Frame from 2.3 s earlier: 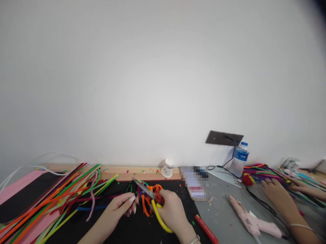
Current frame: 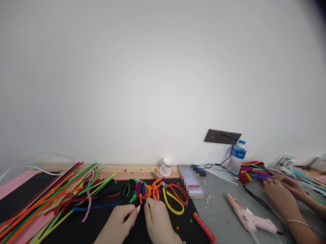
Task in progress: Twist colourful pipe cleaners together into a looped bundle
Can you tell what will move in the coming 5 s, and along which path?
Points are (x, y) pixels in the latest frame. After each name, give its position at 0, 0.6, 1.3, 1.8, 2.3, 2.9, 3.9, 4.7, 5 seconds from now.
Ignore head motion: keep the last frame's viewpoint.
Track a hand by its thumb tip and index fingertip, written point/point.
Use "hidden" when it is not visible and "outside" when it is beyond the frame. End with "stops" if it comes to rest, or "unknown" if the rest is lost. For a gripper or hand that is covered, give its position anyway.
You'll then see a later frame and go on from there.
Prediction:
magenta pipe cleaner: (104, 197) (104, 197) (104, 197) (115, 197) (81, 203) (140, 207) (134, 209) (130, 233) (127, 232)
left hand: (140, 206)/(130, 225) (140, 207)/(131, 227) (124, 196)/(130, 186) (105, 199)/(118, 193) (111, 197)/(117, 197) (132, 205)/(141, 202) (141, 206)/(142, 212) (147, 212)/(144, 223) (145, 209)/(142, 220)
right hand: (147, 202)/(145, 214) (147, 202)/(144, 214) (166, 186)/(161, 188) (171, 184)/(165, 191) unknown

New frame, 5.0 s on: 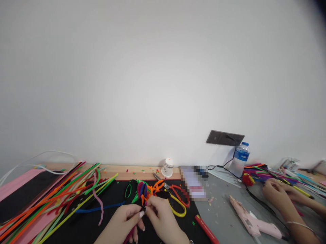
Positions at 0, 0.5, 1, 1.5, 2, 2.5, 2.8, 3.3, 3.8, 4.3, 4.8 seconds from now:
black pipe cleaner: (143, 211) (144, 212) (144, 212) (142, 218) stops
magenta pipe cleaner: (131, 234) (132, 235) (132, 237) (134, 238) (133, 241) (132, 240) (130, 238) (130, 240) (143, 224) (144, 220) (145, 221)
left hand: (147, 211)/(144, 222) (146, 213)/(144, 225) (149, 215)/(142, 230) (150, 223)/(143, 235) (147, 228)/(142, 243) (146, 226)/(141, 239) (147, 222)/(143, 233) (147, 224)/(142, 236) (146, 225)/(141, 238) (146, 221)/(142, 235) (147, 224)/(140, 237)
right hand: (149, 208)/(148, 214) (151, 205)/(151, 216) (149, 209)/(150, 217) (148, 216)/(149, 226) (145, 219)/(148, 229) (146, 218)/(151, 227) (145, 215)/(149, 224) (145, 219)/(149, 225) (146, 222)/(148, 227) (143, 215)/(149, 222) (145, 214)/(151, 221)

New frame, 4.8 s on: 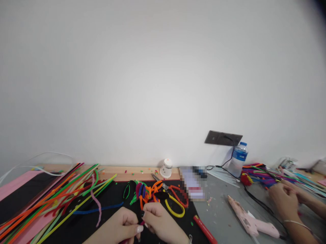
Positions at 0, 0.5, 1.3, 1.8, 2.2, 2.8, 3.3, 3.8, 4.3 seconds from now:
black pipe cleaner: (141, 220) (140, 220) (116, 201) (134, 201) (140, 215) (139, 214) (138, 213) (134, 215) (135, 216)
magenta pipe cleaner: (143, 222) (142, 221) (115, 204) (133, 203) (139, 215) (137, 216) stops
blue pipe cleaner: (98, 209) (98, 209) (118, 206) (135, 200) (137, 203) (139, 208) (142, 213) stops
left hand: (145, 225)/(138, 238) (145, 222)/(138, 236) (114, 204)/(116, 207) (130, 205)/(135, 207) (135, 218)/(139, 221) (134, 216)/(138, 222) (138, 213)/(138, 225) (138, 215)/(139, 225) (137, 215)/(138, 225)
right hand: (143, 215)/(149, 222) (142, 214)/(149, 221) (155, 194)/(155, 208) (149, 201)/(151, 213) (148, 208)/(147, 216) (147, 209)/(145, 215) (145, 207)/(148, 214) (144, 203)/(148, 211) (145, 204)/(148, 214)

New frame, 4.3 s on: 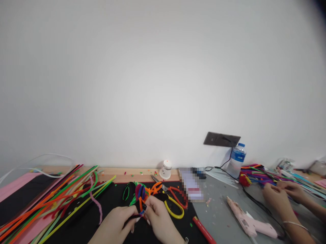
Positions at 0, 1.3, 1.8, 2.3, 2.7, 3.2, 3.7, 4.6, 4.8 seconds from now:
black pipe cleaner: (134, 217) (127, 226) (141, 218) (142, 215) (143, 208) (126, 213) (124, 215) (117, 218) (119, 217)
magenta pipe cleaner: (136, 216) (126, 230) (142, 218) (144, 212) (145, 205) (134, 203) (127, 215) (121, 225) (122, 226)
blue pipe cleaner: (143, 213) (160, 216) (152, 208) (158, 201) (159, 201) (145, 216) (131, 234) (141, 219) (142, 217)
left hand: (136, 217)/(138, 226) (141, 204)/(139, 220) unknown
right hand: (144, 205)/(147, 215) (158, 191)/(158, 192) (147, 210)/(146, 215) (153, 205)/(152, 207) (153, 200)/(153, 207) (143, 213)/(138, 219) (130, 225)/(126, 231) (139, 217)/(136, 221) (141, 216)/(138, 221)

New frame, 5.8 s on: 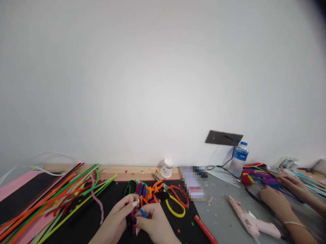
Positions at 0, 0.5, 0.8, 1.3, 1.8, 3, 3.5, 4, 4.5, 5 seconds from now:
black pipe cleaner: (129, 218) (131, 218) (130, 216) (130, 216) (128, 216) (124, 211) (130, 199) (129, 201) (127, 201) (132, 196)
magenta pipe cleaner: (133, 217) (134, 215) (133, 212) (133, 213) (131, 214) (126, 209) (136, 205) (134, 208) (133, 209) (138, 202)
blue pipe cleaner: (143, 213) (141, 216) (139, 217) (138, 218) (137, 220) (134, 224) (141, 216) (138, 218) (137, 220) (144, 214)
left hand: (138, 201)/(133, 210) (140, 202)/(133, 209) (138, 199)/(137, 199) (137, 199)/(137, 198) (135, 197)/(134, 195) (131, 196)/(128, 196) (134, 196)/(138, 193) (137, 198)/(139, 200) (135, 196)/(136, 199) (137, 196)/(141, 193)
right hand: (133, 221)/(136, 227) (135, 225)/(137, 227) (132, 225)/(135, 227) (131, 226)/(135, 227) (133, 227)/(135, 227) (130, 231)/(126, 240) (140, 220)/(142, 228) (141, 223)/(141, 227) (140, 223)/(140, 227) (142, 216)/(144, 226)

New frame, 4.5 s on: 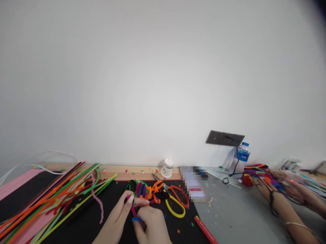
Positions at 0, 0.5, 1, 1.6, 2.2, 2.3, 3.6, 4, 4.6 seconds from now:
black pipe cleaner: (126, 201) (132, 196) (133, 200) (132, 199) (119, 192) (123, 193) (132, 211) (130, 210) hidden
magenta pipe cleaner: (133, 209) (138, 202) (136, 201) (135, 198) (123, 190) (126, 192) (135, 208) (133, 204) hidden
blue pipe cleaner: (137, 220) (144, 214) (137, 220) (138, 217) (144, 200) (145, 195) (139, 209) (136, 207) (133, 205)
left hand: (134, 196)/(136, 199) (137, 196)/(141, 192) (139, 202)/(144, 199) (140, 202)/(145, 197) (130, 192)/(130, 196) (133, 192)/(132, 197) (135, 195)/(137, 210) (136, 194)/(134, 208) unknown
right hand: (140, 223)/(140, 227) (142, 216)/(143, 226) (141, 225)/(141, 229) (143, 221)/(140, 226) (147, 206)/(142, 196) (150, 204)/(142, 192) (145, 212)/(143, 212) (145, 214)/(139, 205) (145, 210)/(141, 213)

